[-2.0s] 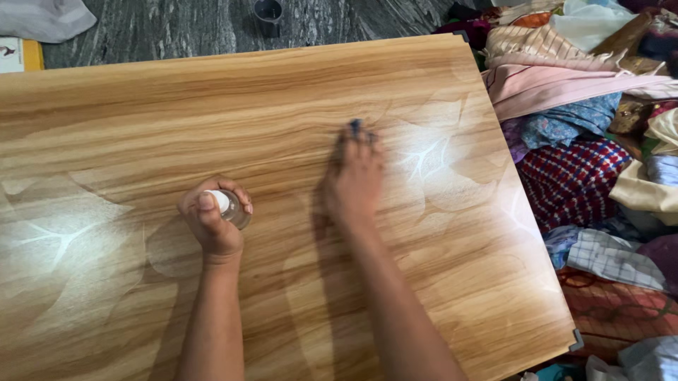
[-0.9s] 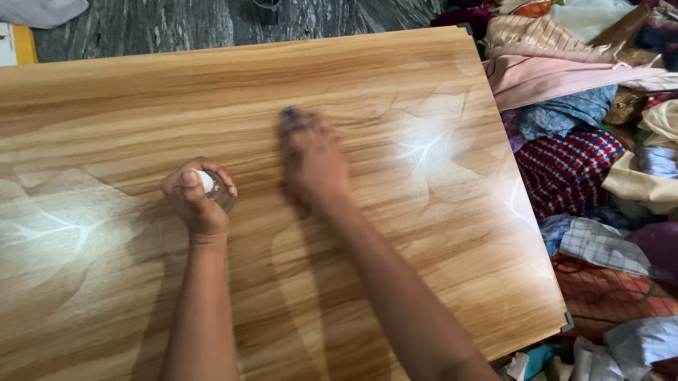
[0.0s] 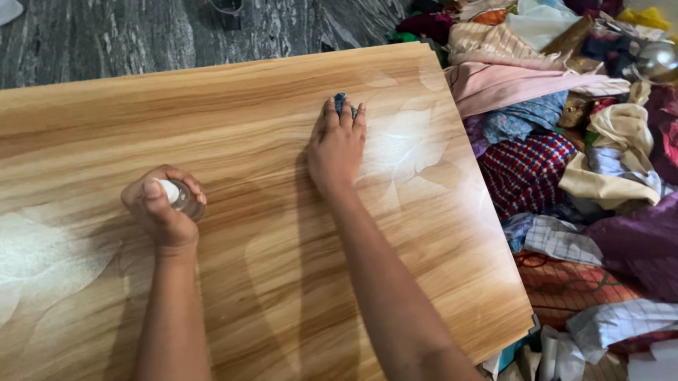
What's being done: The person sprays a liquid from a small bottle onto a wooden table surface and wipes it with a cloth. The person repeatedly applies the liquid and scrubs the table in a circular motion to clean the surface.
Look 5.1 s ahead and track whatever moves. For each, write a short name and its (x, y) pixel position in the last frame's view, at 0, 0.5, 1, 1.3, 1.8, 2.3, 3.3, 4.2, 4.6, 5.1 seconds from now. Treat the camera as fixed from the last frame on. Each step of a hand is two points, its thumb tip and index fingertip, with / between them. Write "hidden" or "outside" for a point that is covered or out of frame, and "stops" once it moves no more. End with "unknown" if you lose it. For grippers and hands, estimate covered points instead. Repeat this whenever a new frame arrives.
small clear spray bottle with white cap: (180, 197) (179, 188) (183, 182) (184, 184) (180, 182) (192, 185) (417, 43) (404, 28) (309, 79) (287, 86)
small blue patterned cloth: (342, 105) (257, 112) (207, 90) (266, 69) (191, 68) (347, 46) (326, 61) (306, 70) (407, 37) (349, 74)
left hand: (149, 183)/(185, 184) (148, 170)/(188, 180) (153, 168)/(195, 179) (154, 169)/(196, 178) (158, 169)/(197, 180) (167, 171)/(204, 181) (442, 34)/(403, 77) outside/(402, 34) (295, 50)/(306, 78) (269, 64)/(285, 85)
right hand: (323, 123)/(333, 95) (260, 153)/(256, 141) (209, 122)/(199, 85) (273, 113)/(269, 97) (195, 94)/(187, 79) (340, 67)/(338, 40) (312, 103)/(322, 63) (301, 117)/(298, 88) (399, 54)/(400, 36) (352, 109)/(346, 75)

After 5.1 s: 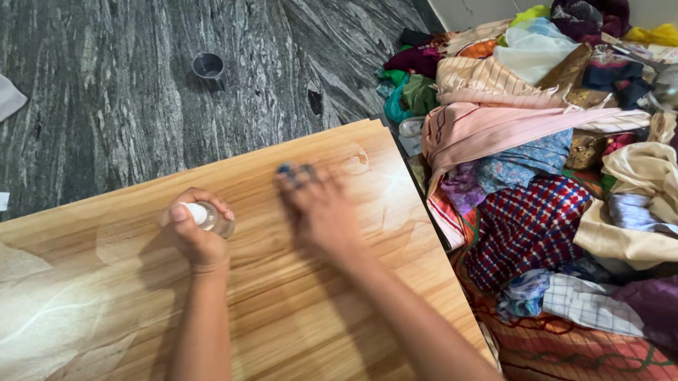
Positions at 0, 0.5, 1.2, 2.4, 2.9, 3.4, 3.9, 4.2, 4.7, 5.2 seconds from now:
small clear spray bottle with white cap: (209, 217) (222, 214) (209, 219) (215, 217) (225, 213) (245, 213) (239, 232) (233, 233) (245, 220) (247, 223)
small blue patterned cloth: (293, 174) (311, 156) (277, 149) (367, 126) (274, 207) (359, 161) (385, 163) (327, 183) (394, 152) (299, 214)
left hand: (174, 209)/(214, 206) (199, 204)/(231, 202) (174, 216)/(208, 200) (184, 207)/(217, 209) (194, 205)/(227, 201) (221, 203)/(246, 201) (214, 219)/(243, 221) (211, 220)/(240, 222) (219, 205)/(249, 208) (225, 203)/(254, 213)
right hand: (301, 211)/(289, 176) (317, 186)/(312, 155) (288, 191)/(278, 152) (364, 153)/(366, 122) (280, 252)/(266, 207) (346, 197)/(351, 158) (375, 189)/(377, 159) (322, 227)/(319, 204) (387, 179)/(392, 148) (299, 251)/(295, 214)

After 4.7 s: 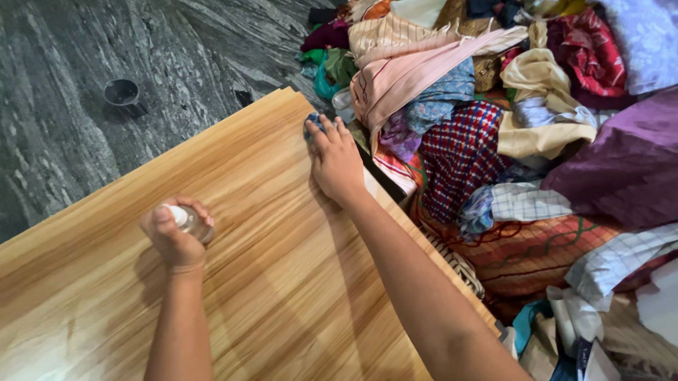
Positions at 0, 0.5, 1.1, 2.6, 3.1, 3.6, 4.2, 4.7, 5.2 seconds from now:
small clear spray bottle with white cap: (191, 220) (192, 222) (197, 219) (201, 213) (217, 214) (217, 214) (216, 209) (237, 219) (354, 220)
small blue patterned cloth: (314, 123) (242, 201) (245, 216) (221, 133) (325, 110) (249, 214) (272, 167) (318, 166) (265, 247)
left hand: (158, 211)/(194, 210) (162, 206)/(199, 213) (170, 206)/(204, 210) (177, 202)/(212, 207) (200, 205)/(227, 211) (198, 201)/(225, 208) (194, 200)/(223, 202) (222, 197)/(240, 210) (374, 197)/(350, 240)
right hand: (316, 148)/(311, 120) (253, 235)/(238, 202) (252, 249)/(241, 213) (228, 170)/(214, 134) (322, 130)/(319, 110) (258, 248)/(239, 215) (271, 197)/(268, 167) (313, 202)/(311, 165) (258, 304)/(263, 247)

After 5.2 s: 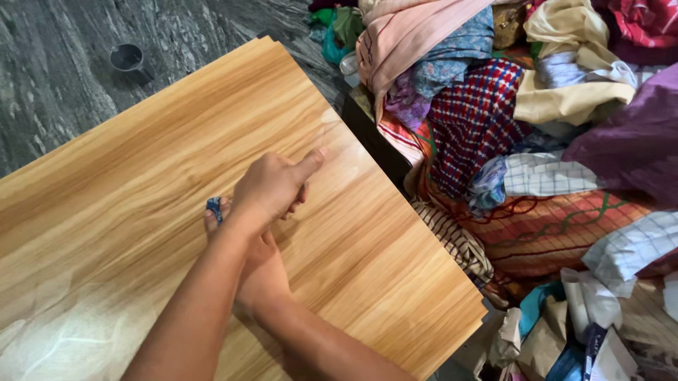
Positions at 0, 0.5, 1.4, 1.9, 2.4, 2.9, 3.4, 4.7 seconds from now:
small clear spray bottle with white cap: (304, 180) (323, 174) (296, 189) (193, 235) (166, 264) (154, 266) (160, 259) (171, 253)
small blue patterned cloth: (215, 207) (218, 209) (214, 206) (255, 170) (286, 140) (308, 131) (227, 247) (311, 193)
left hand: (326, 154)/(300, 202) (351, 167)/(313, 214) (323, 182)/(285, 224) (168, 224)/(208, 227) (124, 269)/(180, 251) (112, 271)/(162, 246) (117, 264)/(170, 244) (135, 257)/(180, 238)
right hand: (204, 266)/(212, 207) (216, 256)/(214, 207) (221, 266)/(224, 242) (275, 203)/(263, 172) (285, 177)/(281, 135) (308, 151)/(300, 123) (233, 278)/(216, 240) (312, 231)/(306, 195)

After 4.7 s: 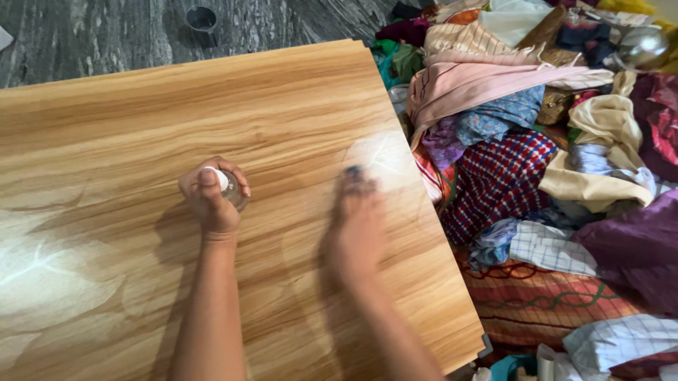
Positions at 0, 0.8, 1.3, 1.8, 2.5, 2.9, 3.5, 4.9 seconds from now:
small clear spray bottle with white cap: (227, 185) (220, 188) (233, 185) (214, 181) (214, 180) (211, 179) (209, 181) (195, 183)
small blue patterned cloth: (356, 176) (299, 182) (391, 134) (289, 105) (227, 106) (370, 76) (293, 150) (245, 201)
left hand: (204, 175)/(233, 176) (200, 177)/(231, 181) (217, 175)/(245, 181) (195, 170)/(227, 177) (198, 169)/(231, 179) (194, 167)/(226, 178) (183, 166)/(222, 176) (160, 171)/(202, 172)
right hand: (346, 211)/(351, 177) (298, 218)/(291, 181) (383, 157)/(384, 128) (300, 145)/(293, 126) (251, 133)/(231, 112) (364, 96)/(361, 69) (289, 176)/(283, 158) (239, 238)/(238, 197)

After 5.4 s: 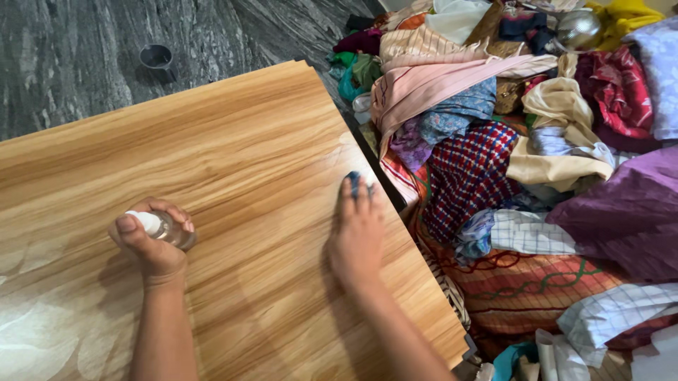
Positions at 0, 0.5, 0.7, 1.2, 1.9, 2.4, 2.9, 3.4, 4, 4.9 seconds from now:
small clear spray bottle with white cap: (161, 226) (165, 220) (167, 222) (168, 225) (182, 233) (336, 298) (362, 264) (379, 249) (202, 337) (227, 304)
small blue patterned cloth: (357, 183) (296, 216) (374, 176) (247, 288) (234, 269) (216, 293) (220, 279) (220, 282) (380, 184) (394, 204)
left hand: (122, 219)/(170, 217) (122, 216)/(170, 215) (125, 216)/(167, 210) (120, 218)/(167, 211) (149, 224)/(185, 218) (360, 286)/(333, 323) (385, 254)/(359, 295) (401, 239)/(376, 281) (169, 354)/(219, 313) (203, 308)/(227, 287)
right hand: (344, 221)/(349, 180) (296, 251)/(287, 220) (366, 194)/(367, 169) (256, 331)/(241, 286) (235, 311)/(229, 266) (209, 336)/(203, 292) (216, 323)/(207, 282) (220, 323)/(214, 283) (374, 206)/(370, 180) (395, 233)/(386, 202)

